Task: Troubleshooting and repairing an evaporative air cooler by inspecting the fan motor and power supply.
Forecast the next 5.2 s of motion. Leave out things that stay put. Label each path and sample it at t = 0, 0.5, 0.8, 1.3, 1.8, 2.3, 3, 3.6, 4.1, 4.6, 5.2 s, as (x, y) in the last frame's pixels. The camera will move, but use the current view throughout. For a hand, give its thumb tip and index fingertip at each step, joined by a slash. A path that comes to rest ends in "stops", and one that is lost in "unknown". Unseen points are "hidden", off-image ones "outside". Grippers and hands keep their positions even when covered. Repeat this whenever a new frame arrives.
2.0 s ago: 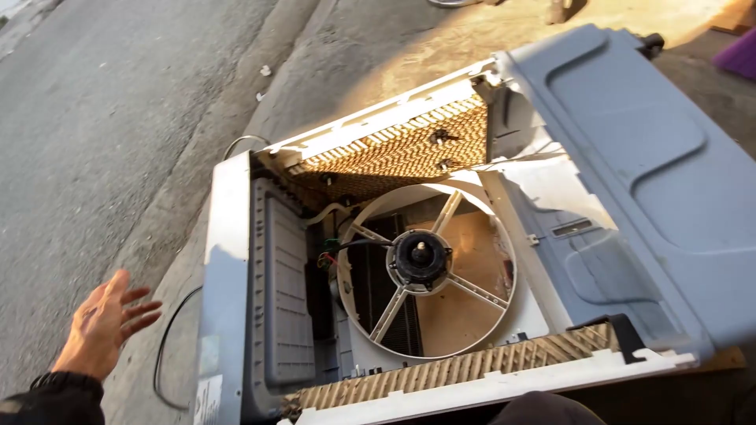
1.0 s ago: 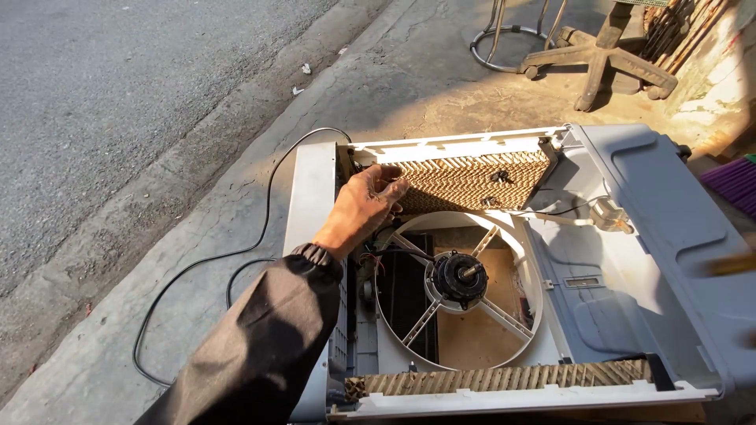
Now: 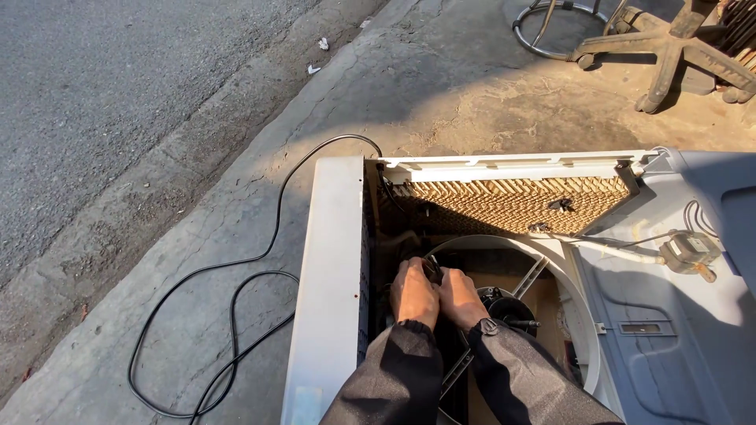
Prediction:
yellow-handled pliers: (435, 276) (457, 274) (453, 276) (440, 280) (441, 279) (437, 279) (435, 277) (435, 275) (442, 280) stops
bundle of thin motor wires: (426, 267) (420, 266) (414, 266) stops
left hand: (426, 284)/(422, 267) (412, 281)/(414, 276) (411, 274)/(413, 269) (409, 271)/(408, 270) (413, 272)/(417, 269) (411, 277)/(412, 272) (410, 279)/(411, 273) (411, 272)/(414, 270) (408, 272)/(410, 269) (408, 277)/(412, 271) (409, 278)/(412, 273)
right hand: (433, 285)/(433, 292) (433, 264)/(435, 262) (445, 287)/(449, 295) (446, 297)/(445, 302) (445, 299)/(446, 307) (451, 294)/(451, 287) (440, 288)/(445, 284) (447, 286)/(446, 283) (462, 287)/(458, 289) (453, 286)/(449, 279) (456, 289)/(450, 282)

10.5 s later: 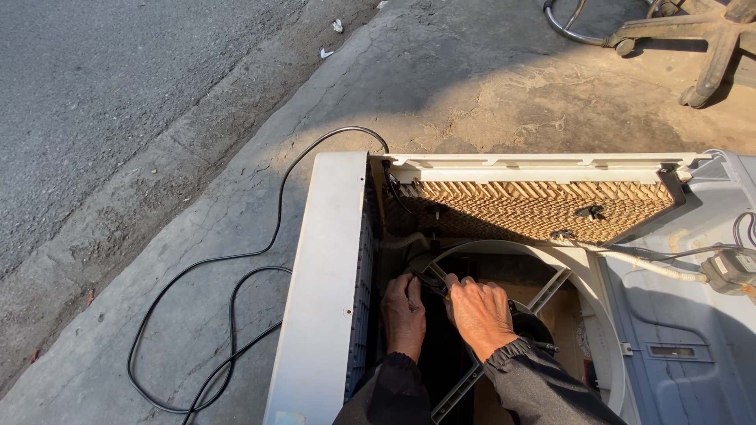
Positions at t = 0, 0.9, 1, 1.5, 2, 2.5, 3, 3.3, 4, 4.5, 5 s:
right hand: (469, 296)/(458, 292) (468, 310)/(458, 304) (468, 306)/(459, 300) (463, 316)/(454, 313) (468, 307)/(459, 303) (469, 303)/(462, 298) (467, 307)/(460, 308) (468, 308)/(459, 316) (471, 299)/(464, 293) (459, 303)/(460, 303) (445, 300)/(451, 313)

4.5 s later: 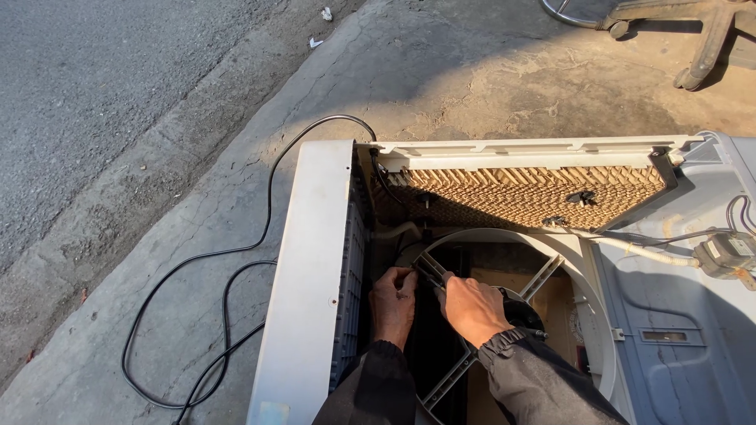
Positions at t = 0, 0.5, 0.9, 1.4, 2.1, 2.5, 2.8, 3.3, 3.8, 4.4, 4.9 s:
yellow-handled pliers: (437, 280) (442, 284) (443, 267) (438, 254) (438, 255) (437, 254) (437, 259) (437, 283) stops
right hand: (451, 295)/(452, 294) (437, 292)/(443, 304) (441, 278)/(445, 295) (421, 262)/(426, 282) (424, 266)/(434, 282) (429, 266)/(436, 283) (430, 271)/(432, 285) (442, 284)/(443, 275) (460, 286)/(446, 277) stops

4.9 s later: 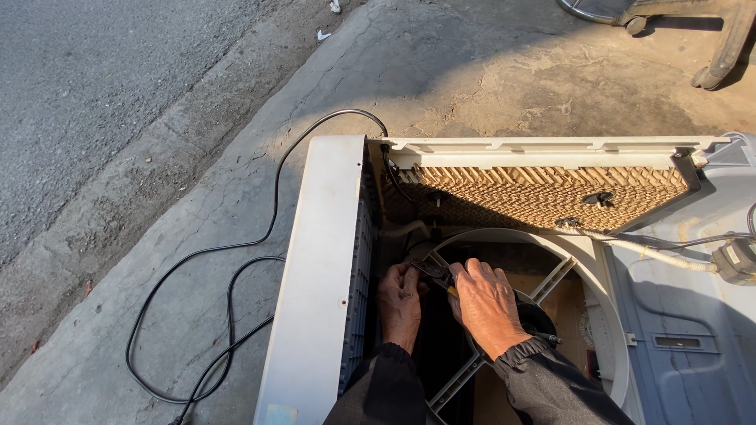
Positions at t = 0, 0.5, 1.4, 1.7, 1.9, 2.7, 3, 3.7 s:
yellow-handled pliers: (446, 283) (446, 282) (447, 283) (441, 284) (442, 283) (459, 272) (481, 266) (444, 380)
left hand: (413, 269)/(418, 266) (413, 267)/(417, 267) (417, 268)/(422, 268) (411, 270)/(418, 272) (411, 270)/(419, 275) (408, 272)/(412, 251) (421, 259)/(406, 235) (363, 376)/(365, 363)
right hand: (470, 290)/(457, 276) (470, 287)/(457, 274) (466, 290)/(463, 288) (462, 294)/(460, 298) (465, 292)/(462, 298) (475, 275)/(470, 272) (493, 276)/(494, 268) (502, 352)/(486, 391)

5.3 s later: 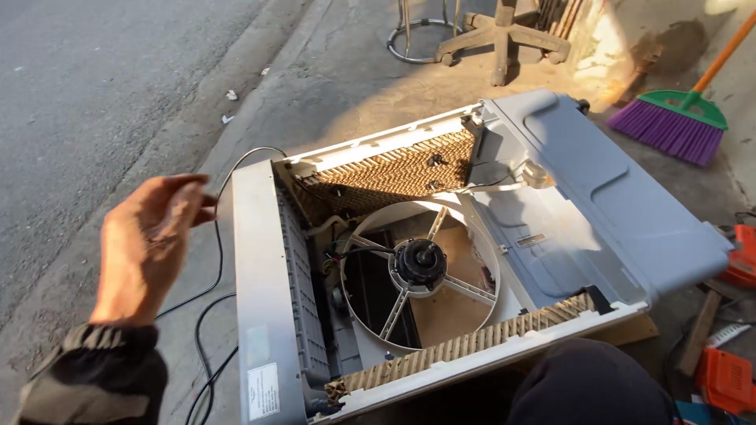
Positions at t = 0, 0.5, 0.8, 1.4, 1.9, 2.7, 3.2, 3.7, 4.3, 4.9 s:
bundle of thin motor wires: (334, 255) (344, 251) (341, 254) (346, 254) (349, 240) (353, 246) (355, 249) (354, 255) stops
left hand: (190, 189)/(207, 186) (335, 235)/(337, 232) (332, 239)/(342, 235) (341, 239)/(345, 239) (341, 238)/(349, 239) (344, 247)/(351, 242) (350, 228)/(344, 234) (350, 249)/(354, 258) stops
right hand: (725, 354)/(719, 359) (375, 259)/(371, 246) (347, 266)/(343, 261) (359, 250)/(358, 252) (353, 236)/(354, 234) (358, 244)/(358, 249) (363, 249)/(363, 255) (357, 248)/(359, 254) (357, 243)/(358, 251) (377, 255)/(375, 261)

